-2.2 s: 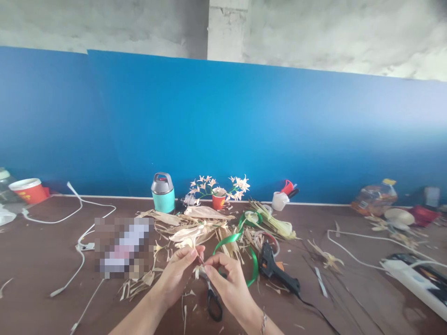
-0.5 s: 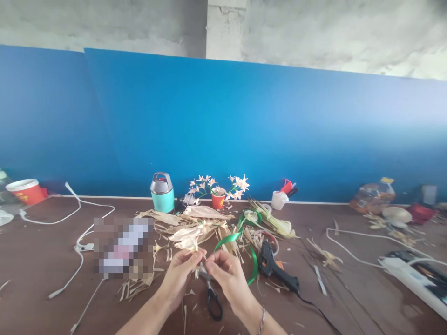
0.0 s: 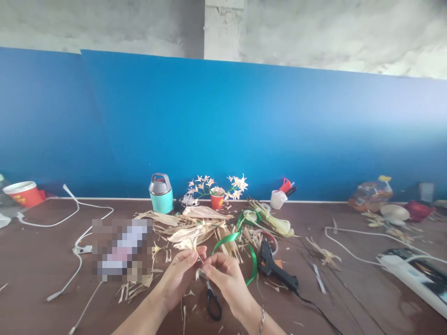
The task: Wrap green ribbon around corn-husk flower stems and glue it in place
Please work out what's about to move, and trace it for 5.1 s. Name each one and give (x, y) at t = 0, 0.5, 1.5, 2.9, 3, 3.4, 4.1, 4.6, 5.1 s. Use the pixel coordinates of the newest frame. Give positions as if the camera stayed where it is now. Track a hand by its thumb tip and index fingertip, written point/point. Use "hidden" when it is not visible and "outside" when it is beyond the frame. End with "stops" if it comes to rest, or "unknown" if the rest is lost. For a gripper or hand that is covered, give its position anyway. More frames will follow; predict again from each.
pale corn-husk flower on a thin stem: (193, 245) (196, 246) (198, 250) (205, 260) (204, 260) (205, 259) (201, 248) (197, 243) (196, 245)
left hand: (197, 253)/(201, 251) (199, 257)/(200, 257) (200, 255)/(200, 258) (203, 261)/(203, 265) (203, 261)/(202, 265) (201, 261)/(202, 264) (201, 254)/(200, 258) (198, 249)/(197, 260) (199, 254)/(198, 260)
right hand: (203, 263)/(205, 272) (203, 262)/(205, 272) (203, 262)/(207, 273) (215, 265)/(211, 268) (214, 266)/(210, 269) (212, 265)/(209, 269) (223, 256)/(221, 260) (203, 264)/(201, 271) (202, 265)/(202, 273)

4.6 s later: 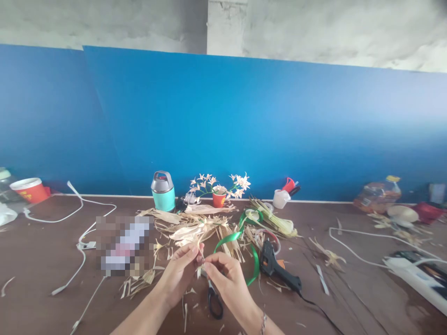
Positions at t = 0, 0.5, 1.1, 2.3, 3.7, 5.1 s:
left hand: (199, 247)/(198, 258) (200, 253)/(200, 258) (201, 256)/(199, 262) (203, 257)/(204, 260) (204, 253)/(203, 260) (202, 250)/(202, 261)

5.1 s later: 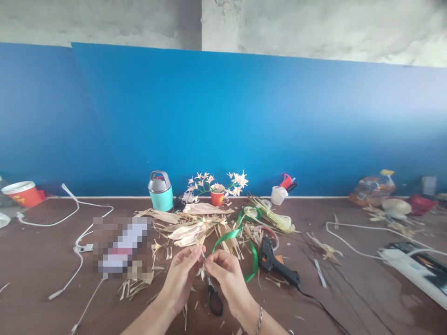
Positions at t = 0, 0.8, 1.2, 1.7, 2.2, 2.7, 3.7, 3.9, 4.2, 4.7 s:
left hand: (201, 249)/(201, 259) (204, 252)/(202, 262) (204, 254)/(200, 265) (205, 254)/(200, 265) (206, 254)/(201, 265) (205, 252)/(208, 251) (205, 251)/(205, 256) (200, 246)/(201, 253) stops
right hand: (204, 261)/(209, 268) (207, 264)/(206, 272) (206, 264)/(207, 273) (204, 262)/(208, 272) (205, 261)/(207, 271) (208, 254)/(209, 264) (204, 259)/(205, 269) (206, 264)/(206, 267) (263, 243)/(260, 251) (284, 273)/(277, 254)

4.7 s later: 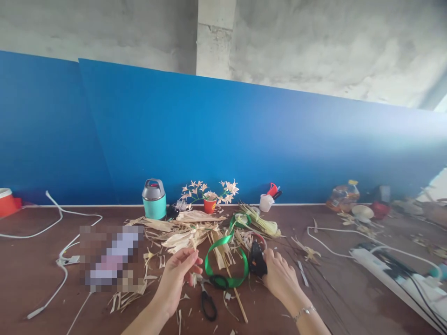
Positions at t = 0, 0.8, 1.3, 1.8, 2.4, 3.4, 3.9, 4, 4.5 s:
black hot glue gun: (258, 260) (217, 265) (215, 266) (215, 266) (215, 265) (215, 266) (215, 266) (216, 266) (223, 257)
right hand: (273, 277)/(266, 258) (220, 271)/(219, 272) (217, 272)/(218, 274) (219, 272)/(216, 273) (219, 272)/(219, 276) (220, 275)/(223, 276) (220, 274)/(223, 275) (220, 274)/(223, 275) (215, 262)/(220, 268)

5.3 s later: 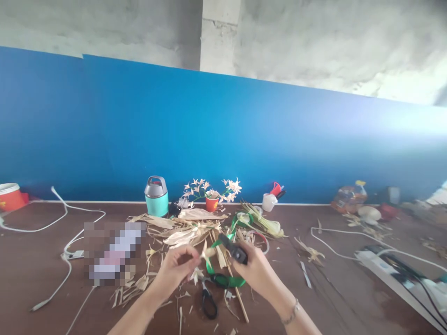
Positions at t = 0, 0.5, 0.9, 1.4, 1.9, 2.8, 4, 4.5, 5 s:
pale corn-husk flower on a thin stem: (206, 252) (189, 238) (191, 237) (192, 237) (191, 244) (199, 245) (188, 236) (183, 237) (191, 234)
black hot glue gun: (234, 249) (267, 240) (266, 258) (269, 259) stops
green satin ribbon: (226, 237) (226, 237) (226, 237) (218, 244) (208, 232) (243, 244) (197, 245) (195, 255) (213, 286)
left hand: (201, 258)/(198, 263) (188, 244)/(185, 251) (190, 245)/(187, 251) (193, 249)/(192, 251) (190, 257)/(190, 256) (194, 255)/(190, 259) (187, 243)/(184, 250) stops
right hand: (237, 263)/(234, 261) (273, 258)/(267, 241) (282, 267)/(270, 252) (221, 249)/(210, 236) (227, 228)/(219, 226) (210, 240)/(207, 248) (202, 244)/(203, 248) (201, 259)/(200, 258) (198, 260)/(196, 251)

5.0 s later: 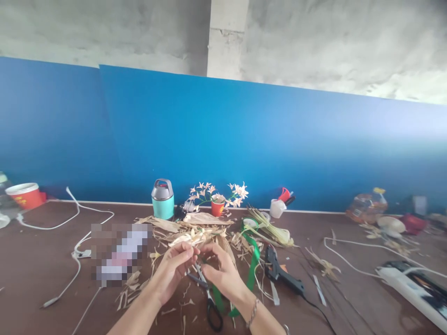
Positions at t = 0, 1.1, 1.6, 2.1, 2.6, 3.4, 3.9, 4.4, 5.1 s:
pale corn-husk flower on a thin stem: (196, 239) (202, 241) (202, 242) (202, 242) (202, 240) (202, 249) (203, 250) (207, 246) (205, 247)
green satin ribbon: (218, 296) (253, 270) stops
left hand: (193, 250)/(189, 255) (203, 257)/(197, 261) (205, 258)/(198, 262) (202, 257)/(199, 262) (200, 252)/(199, 264) (200, 256)/(197, 267) (200, 255)/(197, 265) (204, 258)/(202, 257) (203, 260)/(205, 257)
right hand: (203, 266)/(200, 257) (205, 253)/(207, 260) (206, 253)/(207, 260) (206, 253)/(209, 261) (205, 252)/(208, 262) (203, 257)/(203, 261) (204, 255)/(206, 263) (208, 251)/(208, 257) (207, 253)/(206, 258)

